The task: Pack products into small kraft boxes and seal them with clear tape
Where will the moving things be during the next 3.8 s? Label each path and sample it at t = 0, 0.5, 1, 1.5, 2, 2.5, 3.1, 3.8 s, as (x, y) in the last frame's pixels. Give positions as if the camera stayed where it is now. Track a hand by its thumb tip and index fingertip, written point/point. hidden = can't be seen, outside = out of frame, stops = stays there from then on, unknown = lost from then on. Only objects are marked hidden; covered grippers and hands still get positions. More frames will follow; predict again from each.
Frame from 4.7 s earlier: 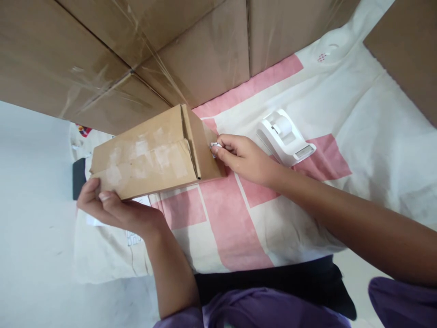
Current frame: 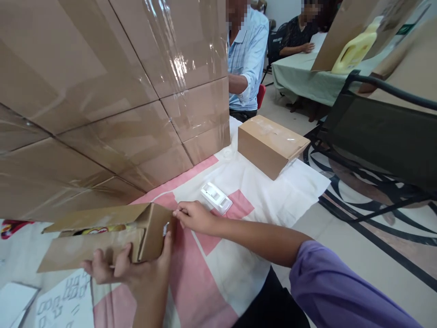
small kraft box with crumpled white label: (109, 237) (115, 233) (121, 232) (125, 229) (135, 217) (126, 212) (118, 227) (122, 227)
left hand: (171, 238)/(133, 246) (167, 234)/(134, 246) (166, 236)/(132, 251) (160, 239)/(118, 254) (93, 286)/(73, 294) (143, 226)/(115, 217) (94, 267)/(81, 250) (93, 258)/(110, 250)
right hand: (175, 214)/(179, 219) (168, 227)/(165, 204) (175, 219)/(165, 214) (177, 210)/(176, 216) (175, 206)/(174, 205) (169, 231)/(155, 214) (166, 256)/(136, 245) (162, 261)/(133, 259)

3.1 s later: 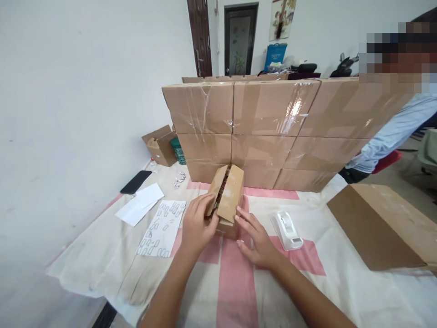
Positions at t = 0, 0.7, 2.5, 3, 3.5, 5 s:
small kraft box with crumpled white label: (226, 199) (229, 200) (220, 245) outside outside (334, 190)
left hand: (213, 211)/(215, 198) (219, 206)/(223, 209) unknown
right hand: (239, 240)/(235, 217) (238, 241)/(231, 225) (242, 281)/(250, 209) unknown

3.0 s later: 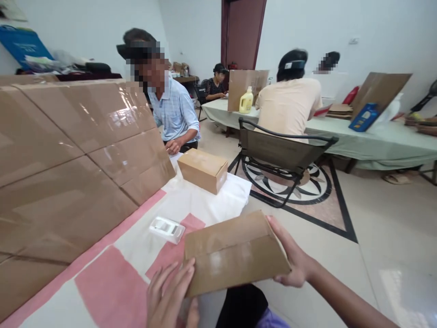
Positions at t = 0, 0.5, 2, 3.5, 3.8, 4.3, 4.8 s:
small kraft box with crumpled white label: (236, 252) (262, 202) (141, 183) stops
left hand: (186, 295)/(191, 268) (230, 227)/(230, 208) unknown
right hand: (277, 278)/(270, 221) (274, 220)/(296, 196) (101, 239)/(118, 238) outside outside outside unknown

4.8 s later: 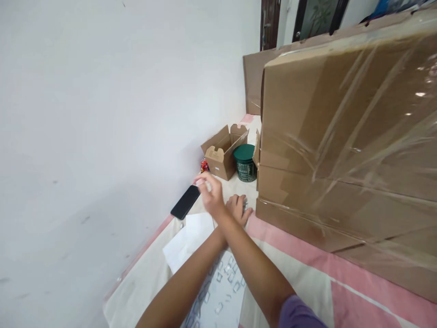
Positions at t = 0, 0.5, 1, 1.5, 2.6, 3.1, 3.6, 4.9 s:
small kraft box with notched flaps: (224, 152) (224, 152) (224, 152) (224, 152) (194, 135) outside hidden outside
bunch of crumpled white paper scraps: (245, 204) (252, 193) (250, 204) stops
left hand: (249, 209)/(247, 202) (246, 178)/(253, 187) (246, 178)/(251, 191) (204, 172)/(206, 172) unknown
right hand: (200, 180)/(194, 183) (173, 204)/(171, 214) (196, 183)/(190, 191) (222, 168)/(222, 170) (201, 171)/(198, 160) unknown

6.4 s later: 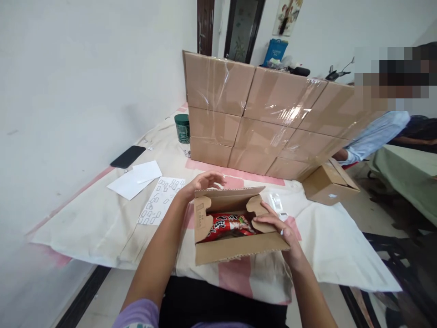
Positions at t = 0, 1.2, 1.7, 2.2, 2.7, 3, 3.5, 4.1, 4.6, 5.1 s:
small kraft box with notched flaps: (236, 228) (236, 224) (231, 206) (238, 186) (233, 188) (233, 188) (233, 188) (233, 188) (233, 188) (238, 188)
white tape dispenser: (277, 205) (277, 205) (278, 209) (275, 208) (276, 214) (274, 212) (276, 211) stops
strip of clear tape: hidden hidden hidden hidden hidden hidden (287, 227) (281, 225) (284, 232) (293, 211)
left hand: (198, 186)/(221, 178) (201, 207)/(220, 209) (228, 220)/(229, 202) (237, 196)/(244, 188) (280, 222)/(282, 197) (277, 222)/(279, 196) (276, 221)/(279, 195) (281, 220)/(279, 196) (277, 224)/(278, 196) (234, 185)/(233, 171)
right hand: (281, 227)/(256, 222) (266, 217)/(270, 206) (290, 209)/(285, 208) (282, 206)/(284, 215) (279, 210)/(285, 216) (283, 203)/(286, 210) (286, 229)/(288, 237) (279, 227)/(282, 229) (284, 232)/(287, 234) (294, 206)/(293, 211)

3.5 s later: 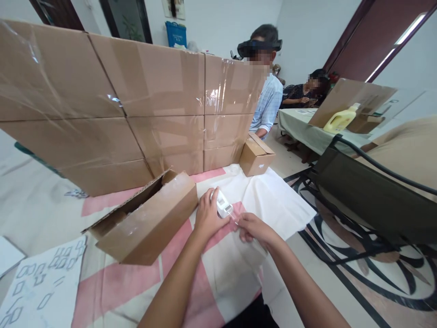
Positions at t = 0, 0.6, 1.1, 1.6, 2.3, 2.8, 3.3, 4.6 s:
small kraft box with notched flaps: (147, 219) (147, 219) (147, 219) (156, 215) (176, 216) stops
strip of clear tape: (234, 217) (231, 216) (234, 223) (222, 212) (163, 205) (162, 212) (163, 212) hidden
left hand: (225, 215)/(218, 188) (228, 212)/(218, 189) (227, 218)/(218, 190) (139, 220)/(129, 202) (175, 234)/(165, 216) (173, 234)/(164, 216) (174, 233)/(164, 215) (187, 225)/(175, 202)
right hand: (234, 220)/(238, 226) (229, 219)/(232, 220) (234, 223)/(237, 224) (219, 209)/(224, 210) (166, 206)/(169, 208) (170, 209)/(173, 210) (171, 210)/(175, 210) (183, 197)/(185, 169)

